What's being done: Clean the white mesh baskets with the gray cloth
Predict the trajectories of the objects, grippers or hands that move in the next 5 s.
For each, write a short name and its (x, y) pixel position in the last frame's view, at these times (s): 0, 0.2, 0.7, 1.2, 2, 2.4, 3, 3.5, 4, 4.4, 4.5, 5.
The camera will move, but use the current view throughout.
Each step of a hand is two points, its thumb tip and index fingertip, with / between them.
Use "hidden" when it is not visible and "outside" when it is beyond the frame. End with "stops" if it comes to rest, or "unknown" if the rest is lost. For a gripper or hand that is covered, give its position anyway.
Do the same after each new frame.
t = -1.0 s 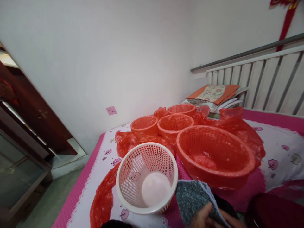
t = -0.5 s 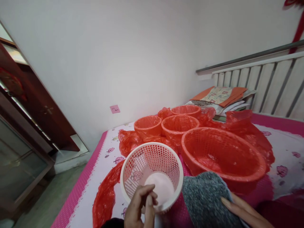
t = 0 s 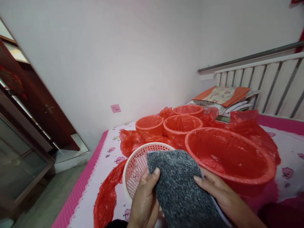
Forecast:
gray cloth: (183, 189) (171, 182) (156, 181) (165, 175) (169, 183) (170, 189) (170, 188) (171, 188) (170, 188) (173, 185) stops
left hand: (160, 167)/(163, 161) (150, 156)/(153, 153) (138, 161)/(134, 154) (132, 166)/(137, 159) (142, 173)/(140, 158) (143, 177)/(140, 171) (139, 179)/(136, 170) (139, 180)/(140, 180) (144, 180)/(138, 189) (137, 182)/(136, 185) (132, 182)/(132, 187) (133, 185)/(131, 181)
right hand: (193, 175)/(180, 167) (183, 180)/(177, 163) (165, 175)/(160, 162) (172, 166)/(169, 159) (177, 170)/(174, 168) (179, 168)/(176, 167) (183, 165)/(181, 164) (185, 166)/(180, 164) (186, 174)/(179, 167) (194, 172)/(187, 165) (197, 172)/(188, 164) (193, 173)/(185, 166)

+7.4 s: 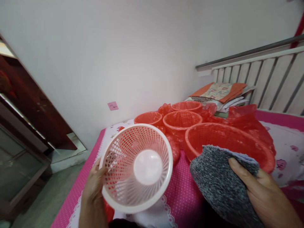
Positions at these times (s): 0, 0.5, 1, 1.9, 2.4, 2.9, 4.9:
white mesh basket: (138, 168) (151, 183) (150, 179) (151, 180) (153, 181) (154, 183) (153, 184)
gray cloth: hidden (202, 182) (187, 148) (136, 155) (139, 154) (139, 153) (145, 154)
left hand: (113, 168)/(110, 153) (126, 168)/(128, 157) (125, 163)/(128, 153) (132, 158)/(134, 149) (133, 158)/(136, 152) (134, 161)/(135, 157) (131, 161)/(134, 155)

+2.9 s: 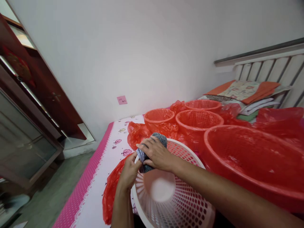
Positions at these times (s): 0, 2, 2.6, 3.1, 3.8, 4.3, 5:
gray cloth: (151, 151) (157, 152) (153, 155) (153, 146) (161, 148) (170, 151) (177, 154)
left hand: (147, 159)/(148, 154) (144, 158)/(146, 152) (147, 158)/(149, 153) (145, 158)/(147, 156) (143, 159)/(145, 153) (140, 161)/(141, 153) (136, 162)/(138, 154)
right hand: (143, 163)/(136, 147) (159, 137)/(166, 140) (147, 142)/(146, 133) (142, 159)/(142, 149) (155, 150)/(157, 141) (167, 149)/(168, 144) (175, 152)/(175, 147)

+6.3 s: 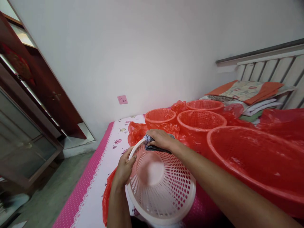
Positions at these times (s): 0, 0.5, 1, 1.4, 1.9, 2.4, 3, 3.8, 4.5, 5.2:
white mesh basket: (160, 179) (157, 177) (158, 177) (156, 173) (156, 172) (157, 173) (158, 174) (160, 173) (165, 170) (165, 172)
gray cloth: (158, 143) (164, 147) (173, 153) (176, 156) (181, 154) (185, 152) (176, 156) (180, 188) (161, 207) (168, 198)
left hand: (139, 154)/(140, 146) (135, 156)/(135, 147) (136, 154)/(136, 147) (134, 153)/(133, 147) (134, 153)/(133, 147) (134, 151)/(134, 147) (136, 151)/(137, 147) (139, 151)/(138, 146) (144, 150)/(143, 146) (144, 150)/(143, 146)
right hand: (148, 144)/(149, 141) (156, 142)/(158, 138) (170, 148)/(172, 144) (191, 151)/(181, 154) (187, 152)/(186, 149) (188, 148)/(183, 147) (186, 165)/(174, 157) (174, 203)/(164, 198) (142, 192)/(138, 179) outside/(149, 189)

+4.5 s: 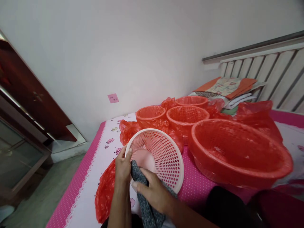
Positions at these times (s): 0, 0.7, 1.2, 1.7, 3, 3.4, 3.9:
gray cloth: (149, 196) (158, 188) (163, 190) hidden (155, 195) (157, 189) (166, 173)
left hand: (133, 146)/(133, 142) (133, 146)/(133, 142) (131, 147)/(131, 143) (132, 149)/(132, 144) (132, 156)/(131, 146) (134, 156)/(134, 146) (135, 154)/(135, 145)
right hand: (131, 185)/(128, 174) (153, 218)/(139, 183) (160, 216)/(146, 191) unknown

